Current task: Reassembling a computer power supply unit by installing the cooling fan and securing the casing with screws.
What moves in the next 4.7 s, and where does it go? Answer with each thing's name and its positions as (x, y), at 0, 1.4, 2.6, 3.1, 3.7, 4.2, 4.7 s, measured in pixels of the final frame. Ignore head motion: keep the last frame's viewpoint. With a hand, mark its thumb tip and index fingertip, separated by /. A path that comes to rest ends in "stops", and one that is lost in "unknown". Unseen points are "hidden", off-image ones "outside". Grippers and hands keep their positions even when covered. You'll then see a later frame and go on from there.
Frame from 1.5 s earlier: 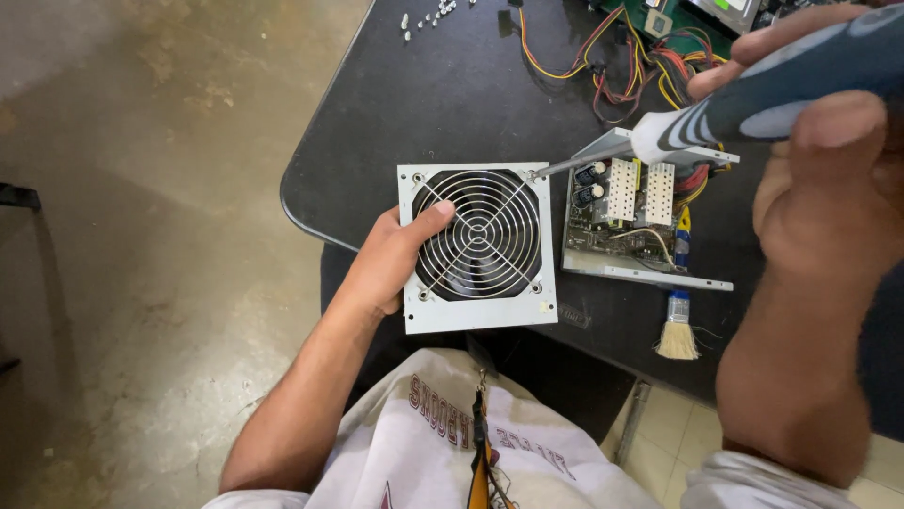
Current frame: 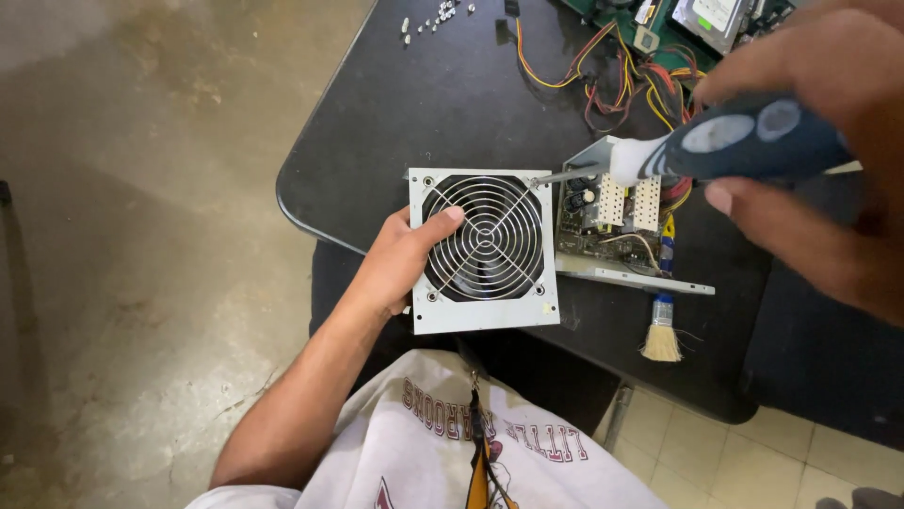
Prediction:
power supply cover with fan and grille: (484, 243) (490, 220) (486, 177) (474, 190) (429, 193) (419, 155) (428, 114)
blue and white screwdriver: (685, 150) hidden hidden hidden hidden (635, 87) (660, 263)
power supply base with circuit board and cables: (621, 215) (621, 215) (649, 248) (586, 197) stops
left hand: (458, 210)/(468, 218) (470, 187)/(467, 193) (459, 165)/(463, 147) (444, 178)/(446, 171) (396, 183)/(407, 168) (386, 161)/(388, 140) (399, 149)/(403, 126)

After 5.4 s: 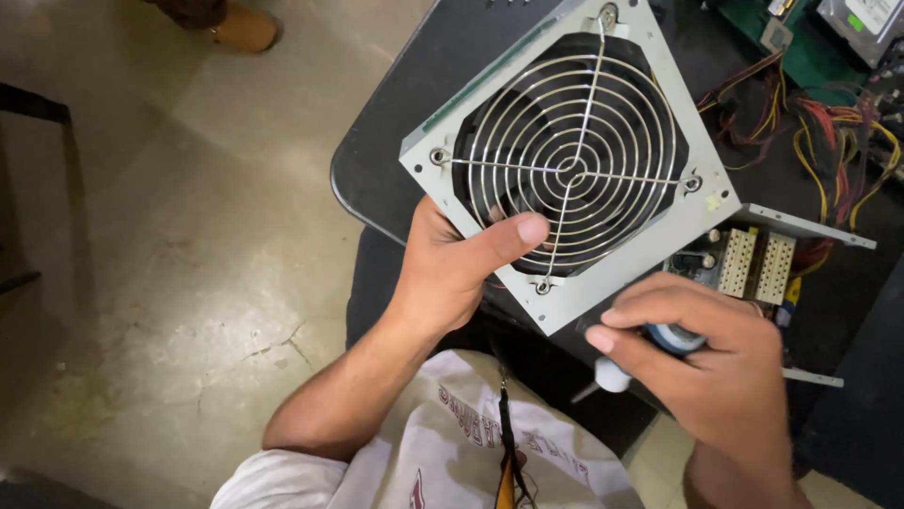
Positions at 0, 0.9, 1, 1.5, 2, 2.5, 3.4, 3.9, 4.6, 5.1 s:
power supply cover with fan and grille: (571, 170) (555, 186) (556, 187) (561, 193) (566, 203) (558, 183) (553, 166) (548, 165) (539, 162) (540, 162)
blue and white screwdriver: (643, 353) (611, 358) (611, 361) (622, 362) (631, 357) (623, 309) (609, 313) (774, 333) (805, 268) (766, 186)
small silver screw: (599, 322) (578, 313) (578, 315) (582, 326) (569, 323) (564, 279) (566, 258) (564, 251) stops
left hand: (541, 220)/(540, 194) (522, 235)/(530, 203) (519, 237)/(530, 205) (520, 257)/(526, 209) (547, 259)/(544, 224) (562, 238)/(556, 240) (550, 246)/(540, 211) (551, 251)/(534, 219) (549, 248)/(518, 206) (552, 249)/(522, 209)
right hand: (588, 330)/(603, 322) (581, 318)/(573, 304) (582, 320)/(573, 307) (586, 333)/(582, 320) (576, 328)/(566, 317) (580, 287)/(570, 284) (576, 277)/(578, 249) (871, 290)/(835, 309) outside/(900, 242) outside/(792, 134)

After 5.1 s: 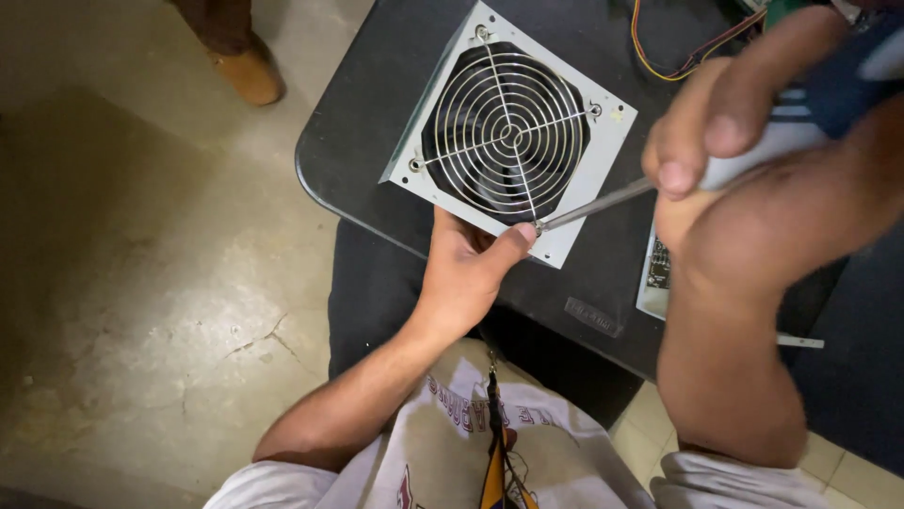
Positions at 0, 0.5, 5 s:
power supply cover with fan and grille: (508, 139) (510, 135) (522, 121)
blue and white screwdriver: (742, 153) (752, 188) hidden
small silver screw: (538, 228) (539, 226) (555, 212)
left hand: (525, 230)/(493, 189) (526, 227)/(494, 189) outside
right hand: outside/(767, 94) outside/(838, 59) unknown

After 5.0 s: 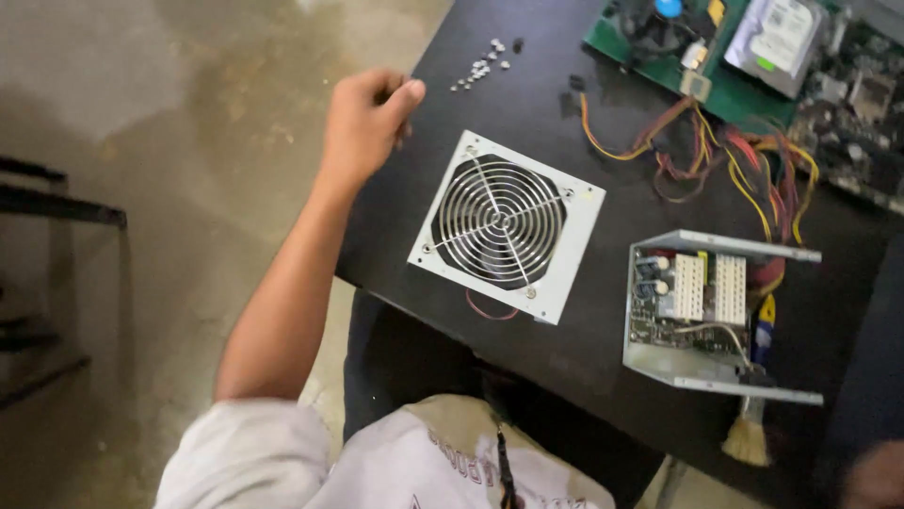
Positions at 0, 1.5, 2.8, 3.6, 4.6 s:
power supply cover with fan and grille: (504, 223) (504, 223) (504, 223) (504, 223) (484, 185)
blue and white screwdriver: hidden (615, 198) (782, 253) (491, 328) (488, 235)
small silver screw: hidden (542, 370) hidden (457, 317) (456, 240)
left hand: (416, 92)/(406, 119) (529, 372)/(543, 359) (418, 327)/(437, 298) (404, 316)/(444, 255) (480, 269)/(461, 286)

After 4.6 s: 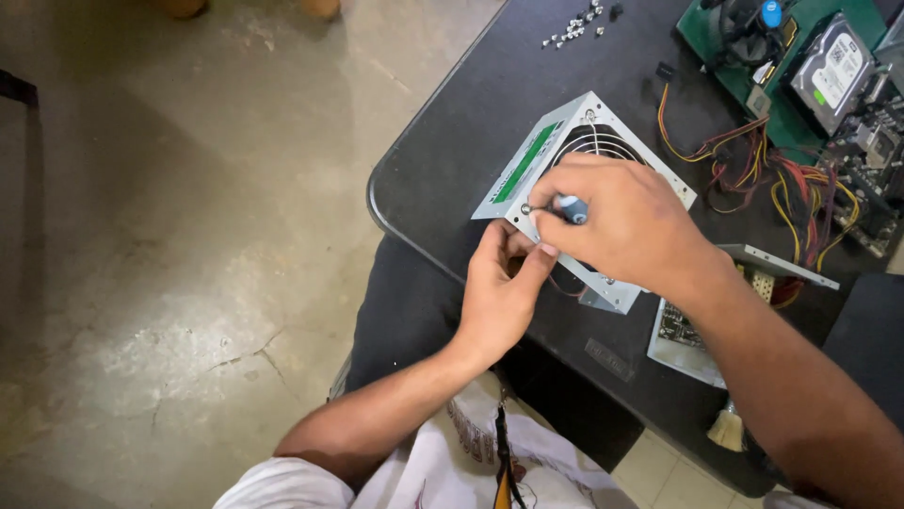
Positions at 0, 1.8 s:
power supply cover with fan and grille: (579, 158) (604, 206)
blue and white screwdriver: (571, 211) (798, 160)
left hand: (550, 244)/(524, 257) (534, 218)/(530, 249)
right hand: (549, 218)/(542, 215) outside/(902, 55)

